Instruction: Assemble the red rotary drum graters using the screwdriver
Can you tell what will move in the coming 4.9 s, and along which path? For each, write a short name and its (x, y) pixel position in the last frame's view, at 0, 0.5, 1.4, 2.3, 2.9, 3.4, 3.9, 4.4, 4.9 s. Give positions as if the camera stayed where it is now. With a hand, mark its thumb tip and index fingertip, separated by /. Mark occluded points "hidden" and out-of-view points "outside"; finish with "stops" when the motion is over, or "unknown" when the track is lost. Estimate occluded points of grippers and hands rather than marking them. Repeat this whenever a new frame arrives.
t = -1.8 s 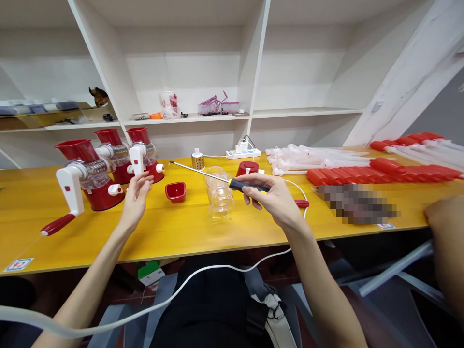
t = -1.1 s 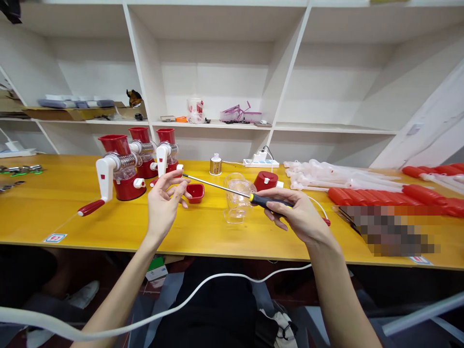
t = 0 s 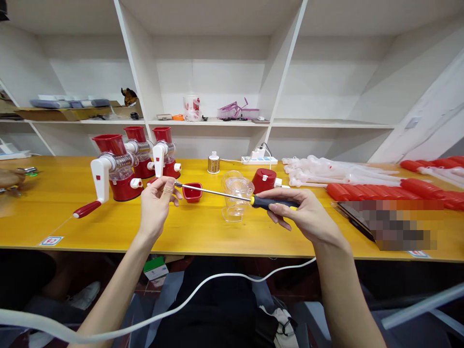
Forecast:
black and yellow screwdriver: (257, 201) (257, 201) (259, 203) (257, 193) (291, 172) (338, 141) (324, 118) (298, 108) (279, 117)
clear plastic grater housing: (236, 197) (236, 197) (236, 197) (236, 197) (236, 197) (239, 195) (239, 202) (239, 205) (238, 207)
small dark screw: (178, 184) (177, 183) (182, 191) (181, 186) (217, 169) (252, 157) (245, 165) (251, 186) (250, 194)
left hand: (178, 178)/(177, 186) (179, 178)/(178, 186) (182, 189)/(179, 195) (182, 184)/(176, 189) (216, 165)/(211, 169) (253, 190)/(236, 170) (239, 204)/(233, 174) (236, 219)/(227, 191) (235, 220)/(227, 193)
right hand: (266, 206)/(257, 198) (266, 206)/(258, 198) (268, 207)/(258, 201) (269, 192)/(275, 190) (317, 169)/(320, 168) (378, 120)/(372, 130) (363, 77)/(365, 95) (319, 32)/(320, 66) (276, 63)/(288, 82)

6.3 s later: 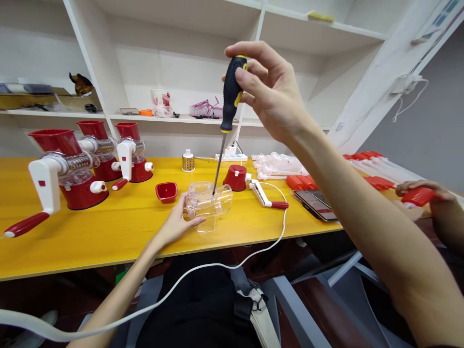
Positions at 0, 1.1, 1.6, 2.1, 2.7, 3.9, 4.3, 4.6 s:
right hand: (236, 76)/(228, 58) (227, 67)/(224, 60) (228, 68)/(222, 61) (231, 65)/(223, 58) (240, 65)/(222, 56) (229, 60)/(219, 61) (231, 56)/(222, 64) (228, 59)/(223, 59)

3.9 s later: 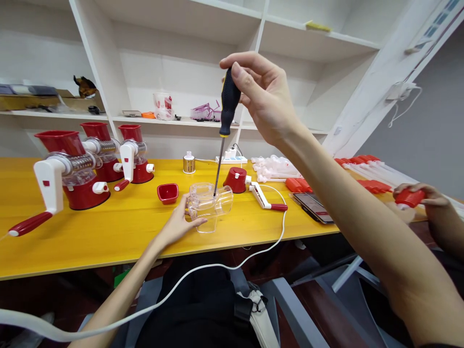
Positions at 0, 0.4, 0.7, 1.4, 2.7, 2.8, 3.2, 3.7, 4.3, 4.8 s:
right hand: (233, 70)/(223, 70) (235, 66)/(226, 73) (232, 69)/(227, 69) (233, 68)/(226, 66) (224, 73)/(221, 69) (226, 70)/(220, 72) (224, 67)/(221, 72) (222, 66)/(220, 72) (222, 72)/(219, 68) (224, 66)/(216, 69)

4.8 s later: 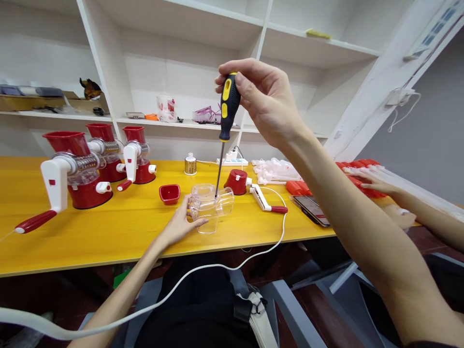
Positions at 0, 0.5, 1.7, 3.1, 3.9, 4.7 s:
black and yellow screwdriver: (225, 131) (222, 132) (227, 131) (300, 175) (258, 182) (237, 202)
clear plastic grater housing: (211, 206) (211, 206) (211, 206) (221, 198) stops
small red square cup: (170, 194) (170, 194) (170, 194) (170, 194) (172, 195) (192, 211)
left hand: (207, 218)/(199, 197) (208, 219)/(200, 197) (206, 212)/(204, 192) (215, 198)/(212, 196) (177, 204)/(170, 187) (195, 224)/(196, 199)
right hand: (228, 75)/(220, 77) (225, 85)/(219, 77) (223, 93)/(228, 80) (350, 174)/(367, 173) (288, 180)/(303, 168) (249, 210)/(281, 193)

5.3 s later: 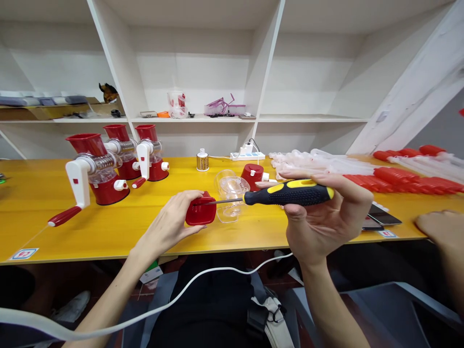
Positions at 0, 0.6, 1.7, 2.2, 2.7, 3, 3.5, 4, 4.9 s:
black and yellow screwdriver: (254, 197) (246, 189) (264, 176) (272, 172) (270, 174) (269, 175) (269, 173) (277, 167) (296, 163)
clear plastic grater housing: (231, 195) (231, 195) (231, 195) (231, 195) (231, 195) (231, 195) (231, 195) (231, 195) (247, 196)
small red square cup: (201, 210) (191, 206) (187, 207) stops
small dark screw: hidden (194, 205) (192, 191) (190, 188) (190, 188) (190, 188) (193, 192) (204, 185) (216, 179)
left hand: (205, 223)/(204, 197) (200, 219)/(191, 200) (194, 195)/(189, 195) (190, 190)/(192, 191) (190, 189)/(192, 193) (190, 189)/(191, 194) (193, 193)/(193, 199) (200, 196)/(191, 174) (252, 202)/(250, 177)
right hand: (285, 205)/(316, 183) (264, 190)/(288, 170) (301, 169)/(315, 160) (315, 165)/(325, 158) (311, 165)/(320, 159) (309, 166)/(319, 159) (311, 164)/(317, 156) (312, 158)/(315, 153) (335, 153)/(331, 151)

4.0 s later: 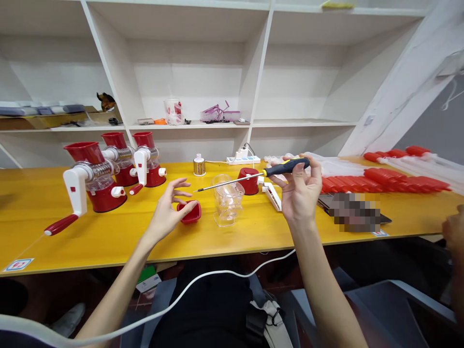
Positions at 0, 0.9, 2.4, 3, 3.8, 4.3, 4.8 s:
black and yellow screwdriver: (269, 171) (286, 167) (251, 125) (242, 127) stops
clear plastic grater housing: (228, 201) (242, 199) (227, 206) stops
small dark screw: (199, 189) (211, 183) (227, 194) (228, 196) (225, 198) hidden hidden
left hand: (196, 200)/(188, 180) (247, 205)/(245, 181) (222, 217)/(212, 188) stops
right hand: (299, 163)/(303, 158) (320, 158)/(318, 155) (251, 86)/(257, 69) (232, 94)/(240, 80) (249, 74)/(234, 69) (250, 76)/(237, 62) (249, 76)/(241, 64)

